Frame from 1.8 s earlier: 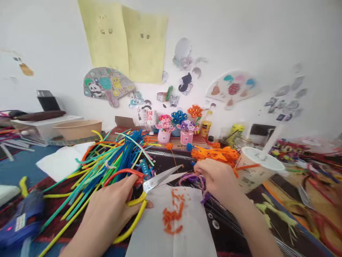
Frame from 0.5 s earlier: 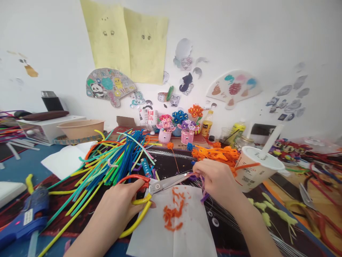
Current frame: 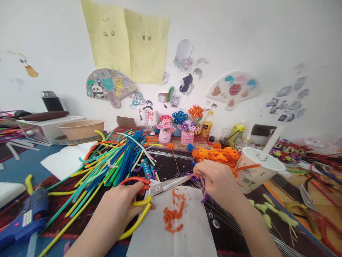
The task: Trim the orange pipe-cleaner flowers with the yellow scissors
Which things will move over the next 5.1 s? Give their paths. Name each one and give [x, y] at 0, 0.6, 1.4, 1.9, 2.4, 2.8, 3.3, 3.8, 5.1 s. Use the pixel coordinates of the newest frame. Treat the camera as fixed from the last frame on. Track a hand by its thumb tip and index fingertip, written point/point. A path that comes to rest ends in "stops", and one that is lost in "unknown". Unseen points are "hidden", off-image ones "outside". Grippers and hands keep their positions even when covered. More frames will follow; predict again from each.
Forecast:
scissors with yellow and red handles: [154, 189] [154, 189] [154, 188] [155, 188] [154, 188] [154, 187] [153, 188] [152, 188] [147, 187]
left hand: [149, 203]/[140, 203] [151, 202]/[140, 205] [148, 205]/[143, 199] [149, 204]/[144, 200] [149, 205]/[141, 199] [152, 203]/[140, 199] [150, 201]/[139, 202] [148, 200]/[136, 205] [149, 201]/[140, 187]
right hand: [207, 176]/[201, 181] [208, 176]/[201, 180] [211, 178]/[202, 179] [207, 176]/[202, 180] [211, 177]/[205, 178] [210, 176]/[204, 178] [210, 176]/[204, 178] [207, 176]/[202, 180] [195, 172]/[191, 175]

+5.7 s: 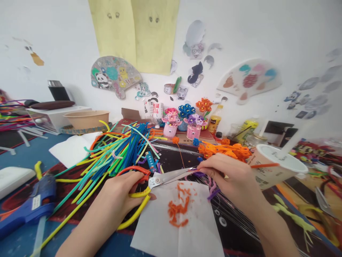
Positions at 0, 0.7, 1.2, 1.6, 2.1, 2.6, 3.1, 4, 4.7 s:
left hand: [152, 194]/[139, 192] [153, 195]/[139, 194] [154, 195]/[138, 196] [152, 197]/[142, 193] [154, 199]/[145, 186] [152, 196]/[143, 190] [151, 196]/[143, 190] [149, 194]/[143, 183] [152, 198]/[141, 194]
right hand: [204, 167]/[200, 173] [206, 166]/[201, 172] [207, 166]/[204, 172] [208, 164]/[205, 171] [209, 164]/[204, 170] [212, 163]/[207, 171] [213, 163]/[206, 171] [216, 162]/[206, 170] [212, 165]/[203, 172]

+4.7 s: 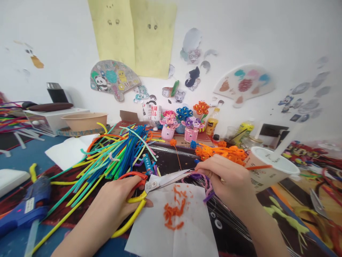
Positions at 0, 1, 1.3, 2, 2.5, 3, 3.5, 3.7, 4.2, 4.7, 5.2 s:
scissors with yellow and red handles: [150, 185] [151, 185] [151, 185] [151, 186] [151, 186] [151, 186] [148, 181] [147, 179] [139, 168] [170, 147] [169, 136]
orange pipe-cleaner flower: hidden hidden hidden hidden hidden hidden hidden hidden [199, 196] [195, 209] [210, 215]
left hand: [148, 201]/[137, 196] [151, 198]/[137, 193] [150, 198]/[139, 190] [149, 197]/[136, 195] [149, 198]/[139, 195] [151, 199]/[138, 196] [148, 196]/[140, 189] [142, 192]/[137, 183] [144, 180]/[137, 177] [198, 156]/[182, 158] [196, 147]/[181, 146]
right hand: [207, 167]/[198, 174] [208, 168]/[201, 176] [209, 168]/[200, 176] [209, 168]/[199, 176] [209, 170]/[199, 178] [211, 170]/[201, 178] [211, 168]/[202, 176] [206, 164]/[200, 171] [202, 158]/[201, 162] [199, 162]/[198, 169] [199, 167]/[186, 170]

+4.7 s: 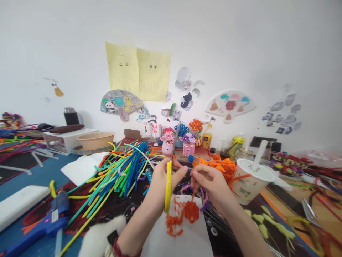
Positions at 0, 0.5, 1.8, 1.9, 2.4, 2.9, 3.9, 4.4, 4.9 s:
scissors with yellow and red handles: [170, 161] [169, 153] [161, 174] [162, 176] [168, 182] [171, 183] [172, 187] stops
orange pipe-cleaner flower: [191, 210] [201, 212] [231, 164] [233, 164] [235, 165] stops
left hand: [190, 167]/[180, 169] [189, 160]/[179, 160] [166, 180]/[155, 178] [164, 182]/[155, 180] [165, 186]/[159, 187] [167, 190]/[161, 190] [169, 196]/[165, 193] [169, 194]/[164, 192] [170, 198]/[164, 193]
right hand: [192, 173]/[193, 178] [192, 176]/[183, 180] [219, 160]/[223, 153] [220, 160]/[224, 153] [224, 162]/[227, 154] [227, 160]/[230, 154] stops

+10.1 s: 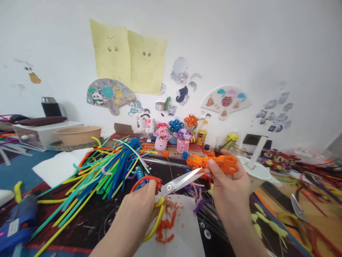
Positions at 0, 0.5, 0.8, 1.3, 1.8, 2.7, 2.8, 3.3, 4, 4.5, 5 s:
left hand: [159, 199]/[154, 198] [159, 201]/[154, 196] [159, 202]/[154, 197] [158, 198]/[154, 195] [164, 202]/[156, 197] [163, 206]/[159, 206] [165, 207]/[159, 207] [163, 205]/[159, 209] [163, 206]/[160, 197] [166, 209]/[160, 201] [166, 206]/[160, 200]

